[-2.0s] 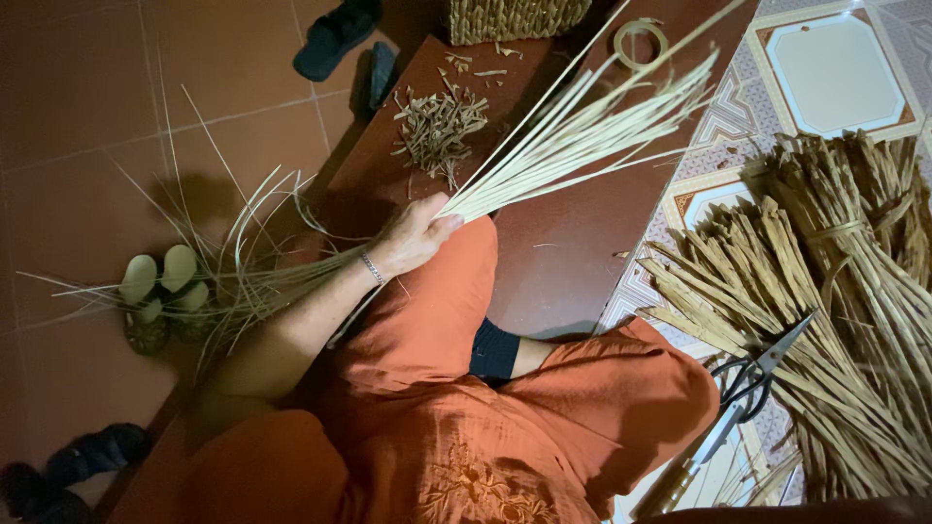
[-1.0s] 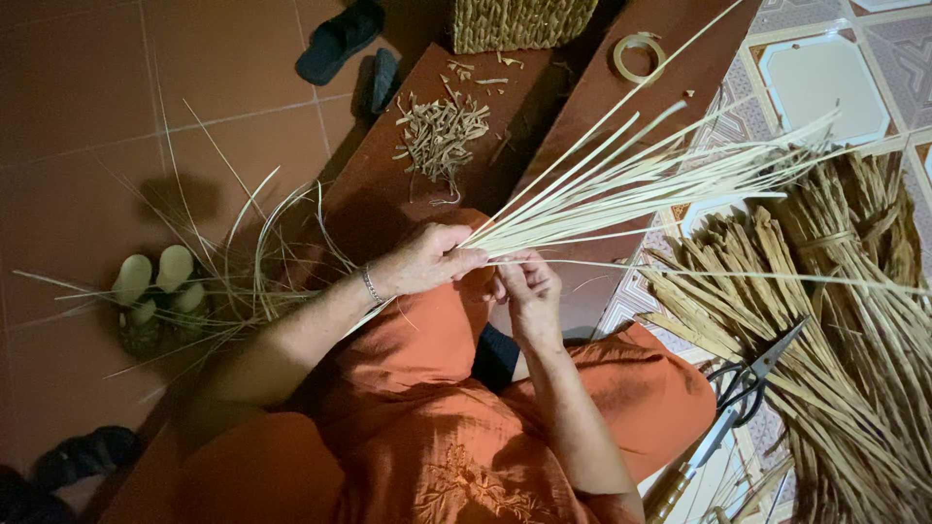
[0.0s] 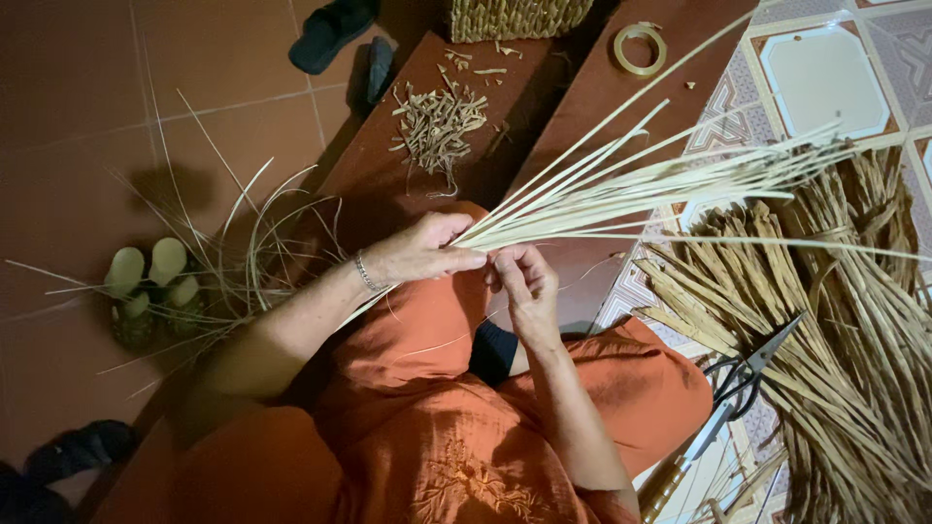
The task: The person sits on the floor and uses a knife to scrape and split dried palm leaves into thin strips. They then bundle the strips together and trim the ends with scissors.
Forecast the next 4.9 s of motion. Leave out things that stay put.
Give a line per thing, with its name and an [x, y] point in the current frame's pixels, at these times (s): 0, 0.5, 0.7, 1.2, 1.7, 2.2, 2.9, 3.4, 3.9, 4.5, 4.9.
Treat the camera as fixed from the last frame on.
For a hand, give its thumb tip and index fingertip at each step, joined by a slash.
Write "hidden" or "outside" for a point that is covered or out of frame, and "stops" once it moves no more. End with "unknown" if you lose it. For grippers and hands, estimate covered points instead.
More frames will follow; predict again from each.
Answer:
bundle of thin pale palm strips: [475, 240] [476, 245] [469, 234] [454, 256] [456, 261] [453, 266] [456, 267] [452, 260] [454, 253] [455, 255] [460, 260]
left hand: [483, 262]/[485, 257] [483, 259]/[478, 263] [476, 252]/[479, 250] [457, 270]/[439, 265] [453, 267]/[437, 271] [461, 283]/[433, 272] [465, 281]/[449, 274] [461, 272]/[441, 268] stops
right hand: [504, 258]/[496, 260] [502, 259]/[496, 263] [526, 264]/[518, 270] [582, 245]/[568, 241] [570, 273]/[571, 250] [572, 272]/[577, 275] [576, 294]/[592, 276] [627, 370]/[617, 348] [672, 362]/[665, 339] [780, 399]/[769, 384] [656, 282]/[672, 272]

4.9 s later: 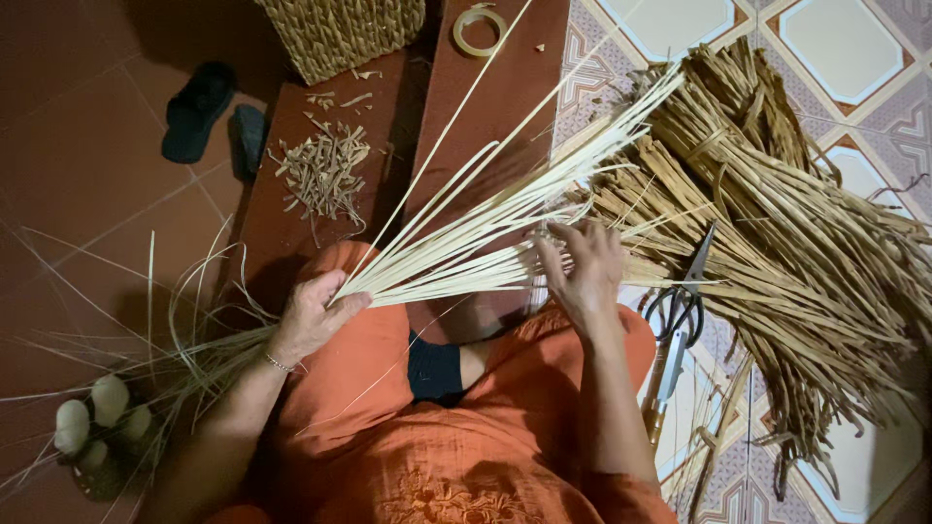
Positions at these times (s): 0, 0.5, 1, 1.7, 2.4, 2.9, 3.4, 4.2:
bundle of thin pale palm strips: [357, 288] [353, 287] [353, 285] [358, 306] [397, 280] [426, 284] [418, 266] [415, 255]
left hand: [365, 297]/[352, 301] [363, 296]/[349, 301] [359, 292]/[360, 294] [333, 311]/[334, 307] [408, 305]/[395, 247] [427, 282]/[415, 302] [421, 262]/[417, 274] [417, 257]/[409, 255]
right hand: [545, 241]/[558, 226] [605, 228]/[599, 236] [762, 308]/[726, 308] [493, 237]/[468, 203] [467, 240]/[453, 237] [459, 250]/[450, 242] [451, 281]/[442, 265] [496, 235]/[488, 245]

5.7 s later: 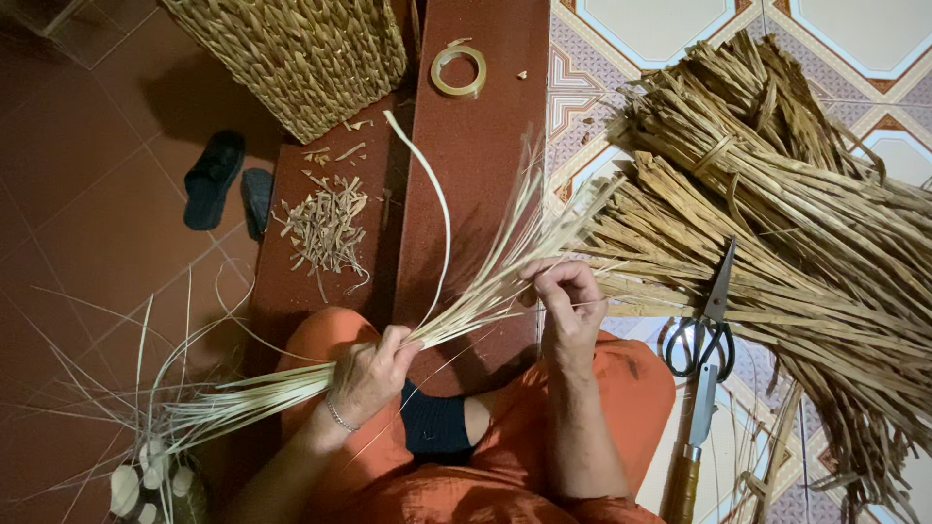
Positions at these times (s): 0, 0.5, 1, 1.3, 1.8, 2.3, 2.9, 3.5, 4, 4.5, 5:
bundle of thin pale palm strips: [417, 339] [414, 339] [414, 343] [413, 350] [406, 341] [389, 314] [398, 329] [411, 349] [410, 338] [398, 319] [388, 312]
left hand: [417, 347]/[410, 340] [415, 343]/[406, 335] [413, 347]/[408, 342] [409, 353]/[405, 346] [404, 343]/[400, 339] [388, 319]/[381, 338] [400, 334]/[388, 345] [411, 353]/[402, 354] [411, 342]/[404, 338] [401, 328]/[392, 335] [387, 324]/[390, 331]
right hand: [544, 278]/[546, 281] [546, 274]/[545, 268] [555, 268]/[558, 268] [574, 262]/[575, 259] [564, 275]/[560, 254] [498, 286]/[495, 291] [549, 284]/[548, 287] [541, 267]/[557, 239] [550, 288]/[559, 274] [551, 300]/[561, 295] [570, 285]/[575, 279]

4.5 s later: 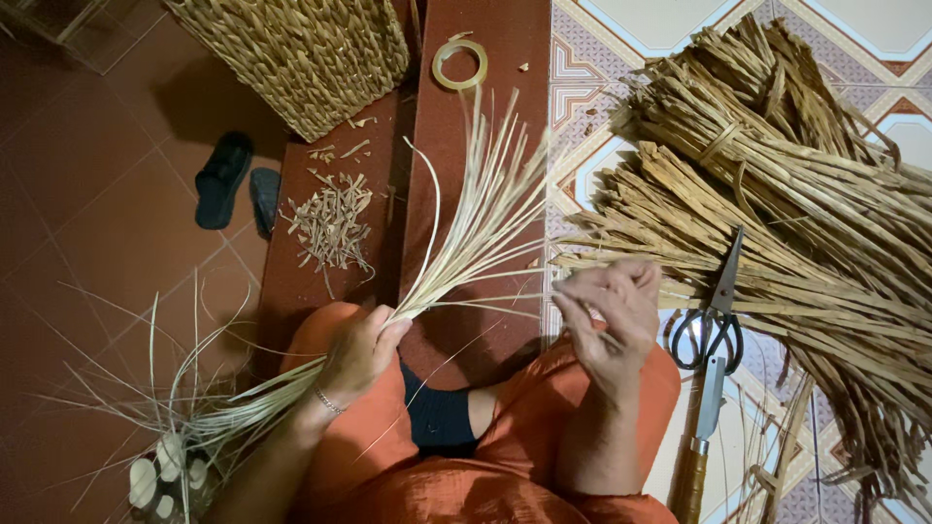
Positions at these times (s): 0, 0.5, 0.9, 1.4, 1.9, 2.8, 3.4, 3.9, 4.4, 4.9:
bundle of thin pale palm strips: [402, 313] [392, 307] [390, 304] [392, 301] [395, 306] [408, 312] [411, 315] [398, 316] [375, 304] [387, 325]
left hand: [405, 322]/[396, 329] [391, 318]/[394, 325] [386, 309]/[393, 317] [393, 306]/[382, 331] [396, 308]/[398, 324] [409, 315]/[391, 332] [411, 319]/[405, 330] [409, 320]/[405, 326] [379, 316]/[376, 330] [381, 331]/[380, 341]
right hand: [552, 292]/[562, 287] [572, 276]/[576, 270] [578, 273]/[589, 273] [620, 263]/[623, 269] [708, 264]/[704, 274] [658, 256]/[659, 253] [575, 264]/[570, 265] [575, 263]/[569, 271] [584, 251]/[574, 260] [634, 246]/[623, 253]

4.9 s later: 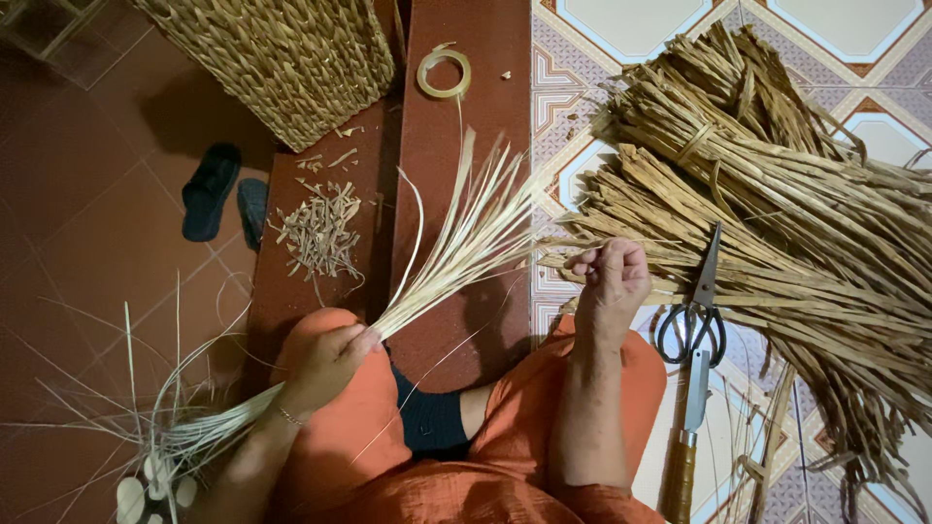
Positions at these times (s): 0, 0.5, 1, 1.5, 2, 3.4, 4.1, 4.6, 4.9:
bundle of thin pale palm strips: [379, 329] [385, 327] [378, 332] [378, 332] [387, 327] [373, 327] [374, 317] [354, 308] [355, 318]
black scissors: [702, 295] [702, 295] [702, 295] [702, 295] [702, 295] [699, 306] [750, 314] [563, 326] [573, 287]
left hand: [372, 334]/[372, 345] [378, 329]/[374, 352] [394, 338]/[380, 321] [388, 343]/[384, 336] [378, 331]/[382, 343] [366, 331]/[373, 342] [366, 321]/[374, 336] [346, 313]/[357, 330] [348, 322]/[358, 337]
right hand: [616, 243]/[606, 250] [600, 240]/[592, 234] [632, 242]/[626, 248] [634, 243]/[614, 246] [665, 281]/[657, 268] [678, 329]/[709, 311] [712, 334]/[734, 310] [599, 371]/[551, 347] [597, 333]/[554, 282]

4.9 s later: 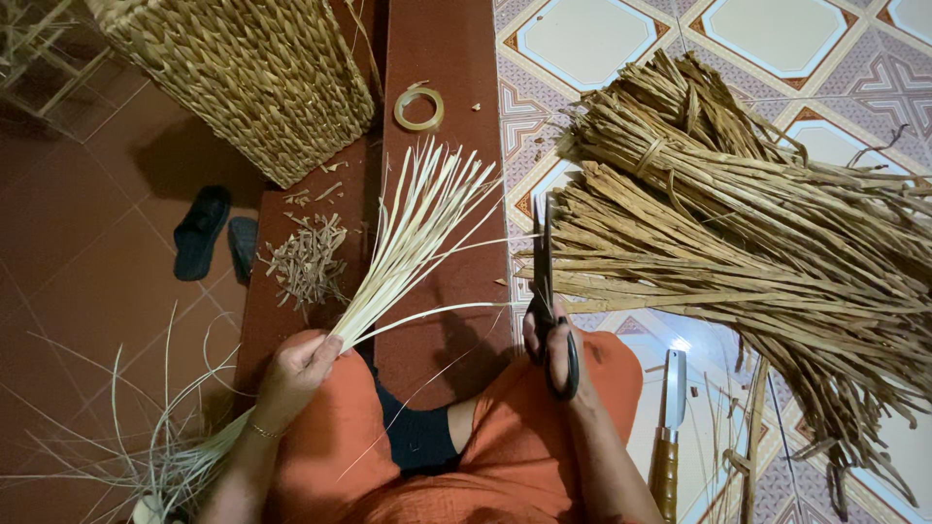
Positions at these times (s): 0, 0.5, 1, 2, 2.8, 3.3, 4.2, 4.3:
bundle of thin pale palm strips: [342, 336] [350, 336] [353, 334] [360, 333] [363, 338] [364, 335] [366, 338] [366, 342]
black scissors: [543, 291] [563, 280] [530, 304] [524, 306] [525, 294] [590, 248] [553, 258] [553, 258]
left hand: [335, 340]/[346, 355] [342, 340]/[341, 363] [346, 341]/[355, 351] [352, 342]/[351, 341] [356, 344]/[352, 358] [355, 343]/[352, 345] [359, 350]/[355, 342] [359, 352]/[355, 345]
right hand: [566, 330]/[528, 289] [563, 306]/[543, 301] [562, 348]/[506, 304] [549, 320]/[499, 309] [531, 334]/[507, 299] [582, 268]/[566, 274] [565, 217]/[568, 201] [552, 206]/[550, 184]

